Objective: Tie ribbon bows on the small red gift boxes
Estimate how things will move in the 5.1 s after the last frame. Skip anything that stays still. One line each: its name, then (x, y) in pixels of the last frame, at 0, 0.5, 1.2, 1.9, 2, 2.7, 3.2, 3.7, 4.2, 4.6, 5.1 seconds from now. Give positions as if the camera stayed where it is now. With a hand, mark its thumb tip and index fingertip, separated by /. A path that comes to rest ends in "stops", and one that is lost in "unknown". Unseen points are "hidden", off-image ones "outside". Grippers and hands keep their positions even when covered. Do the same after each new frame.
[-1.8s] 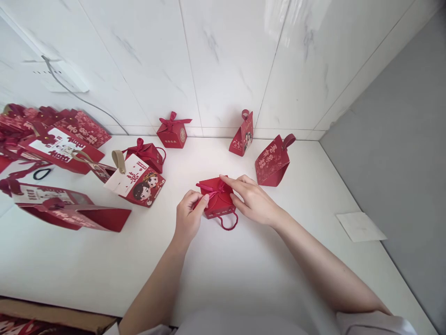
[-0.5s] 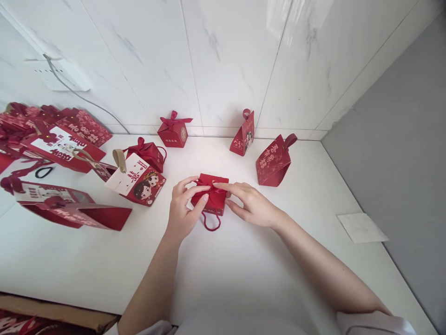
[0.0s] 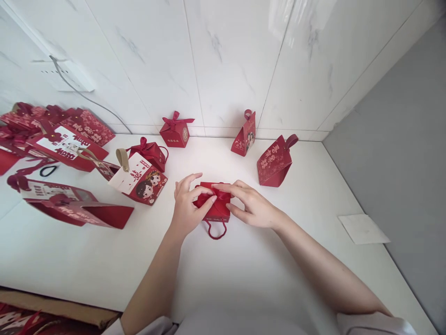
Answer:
left hand: (212, 196)/(213, 196) (210, 196)/(211, 197) (199, 196)/(201, 192) (193, 195)/(197, 206) (192, 198)/(197, 206) (198, 199)/(196, 202) (189, 195)/(191, 203) (196, 204)/(192, 202) (192, 195)/(189, 191) (197, 192)/(198, 195) (194, 190)/(189, 204)
right hand: (232, 205)/(216, 186) (228, 200)/(217, 180) (232, 194)/(222, 189) (231, 197)/(220, 192) (231, 197)/(219, 193) (231, 198)/(219, 193) (231, 197)/(219, 193) (231, 197)/(219, 193) (231, 198)/(219, 194) (232, 190)/(230, 188) (230, 198)/(236, 206)

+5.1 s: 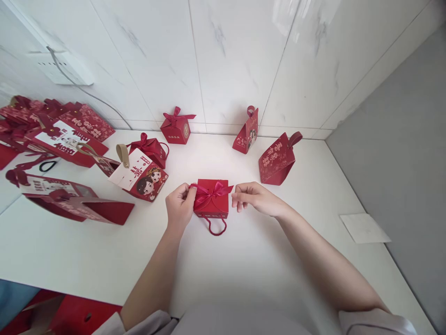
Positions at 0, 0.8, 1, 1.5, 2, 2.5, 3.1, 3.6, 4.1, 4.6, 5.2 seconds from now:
small red gift box with ribbon and cord handle: (212, 198) (214, 198) (214, 198) (217, 202) (216, 202) (222, 204) (225, 206) stops
left hand: (195, 187)/(190, 201) (198, 188)/(192, 202) (199, 189)/(195, 201) (206, 193)/(202, 196) (207, 192)/(203, 194) (213, 196)/(209, 198) (215, 202)/(210, 204) (217, 205)/(214, 206) (216, 199)/(214, 204) (217, 200)/(216, 198) (223, 210)/(217, 215)
right hand: (231, 195)/(237, 204) (234, 197)/(238, 204) (242, 204)/(246, 209) (237, 211)/(238, 215) (240, 211)/(248, 213) (244, 191)/(239, 192) (230, 195)/(228, 202) (226, 192)/(223, 202) (230, 194)/(223, 194) (242, 193)/(245, 198) (247, 211)/(247, 202)

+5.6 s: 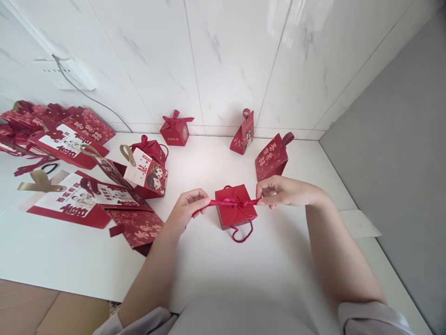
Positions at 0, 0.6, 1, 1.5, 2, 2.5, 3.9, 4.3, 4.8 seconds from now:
small red gift box with ribbon and cord handle: (235, 206) (225, 200) (224, 200) (224, 205) (230, 209) (231, 205) (231, 218) (227, 210) (227, 210)
left hand: (210, 199)/(208, 205) (182, 187)/(182, 184) (211, 194)/(207, 202) (210, 203)/(200, 214) (214, 205)/(209, 213) (214, 199)/(208, 210) (215, 215)/(208, 224) (217, 202)/(209, 208) (218, 200)/(211, 210)

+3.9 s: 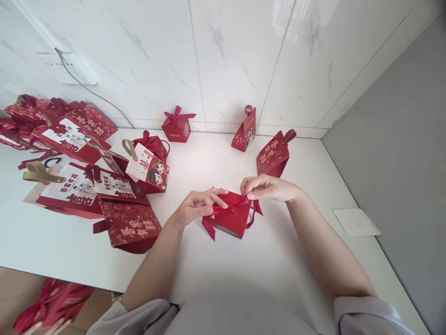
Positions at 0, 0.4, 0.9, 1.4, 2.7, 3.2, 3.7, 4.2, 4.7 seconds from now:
small red gift box with ribbon and cord handle: (231, 213) (227, 205) (227, 205) (226, 204) (226, 217) (224, 214) (222, 215) (217, 211) (218, 215)
left hand: (215, 210)/(208, 218) (217, 197)/(210, 203) (218, 195)/(211, 205) (213, 207)/(210, 216) (219, 209)/(219, 216) (216, 210)/(217, 216) (219, 214)/(219, 215) (217, 198)/(218, 199) (222, 211)/(224, 206)
right hand: (249, 198)/(248, 201) (240, 198)/(247, 201) (237, 199)/(237, 203) (242, 195)/(243, 199) (237, 196)/(237, 205) (232, 197)/(230, 201) (233, 202)/(230, 204) (238, 197)/(230, 197) (228, 207)/(217, 205)

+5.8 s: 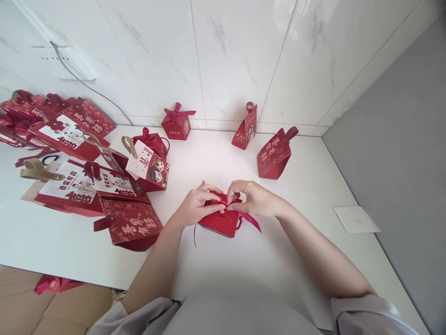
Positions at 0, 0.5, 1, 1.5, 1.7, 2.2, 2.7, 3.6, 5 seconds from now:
left hand: (224, 207)/(225, 209) (226, 208)/(225, 210) (227, 209)/(221, 205) (223, 205)/(217, 208) (224, 203)/(216, 209) (222, 202)/(216, 209) (224, 204)/(221, 205) (224, 201)/(222, 205) (218, 198)/(210, 210)
right hand: (229, 206)/(229, 206) (229, 200)/(230, 206) (229, 201)/(229, 205) (231, 198)/(229, 206) (227, 204)/(229, 207) (225, 205)/(227, 207) (230, 215)/(225, 216) (227, 205)/(226, 208) (243, 207)/(244, 215)

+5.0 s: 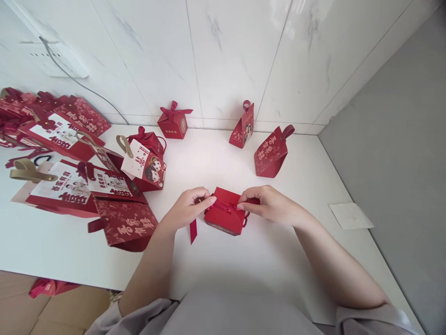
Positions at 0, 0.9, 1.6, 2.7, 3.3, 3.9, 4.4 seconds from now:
small red gift box with ribbon and cord handle: (226, 210) (227, 201) (228, 207) (225, 214) stops
left hand: (215, 197)/(207, 209) (213, 200)/(206, 207) (215, 207)/(215, 208) (227, 210)/(229, 206) (229, 207)/(229, 210) (230, 211)/(227, 211) (230, 210)/(223, 208)
right hand: (240, 206)/(241, 214) (244, 191)/(248, 198) (249, 187)/(246, 190) (233, 208)/(222, 204) (234, 215)/(229, 205) (233, 205)/(230, 209) (237, 201)/(235, 205)

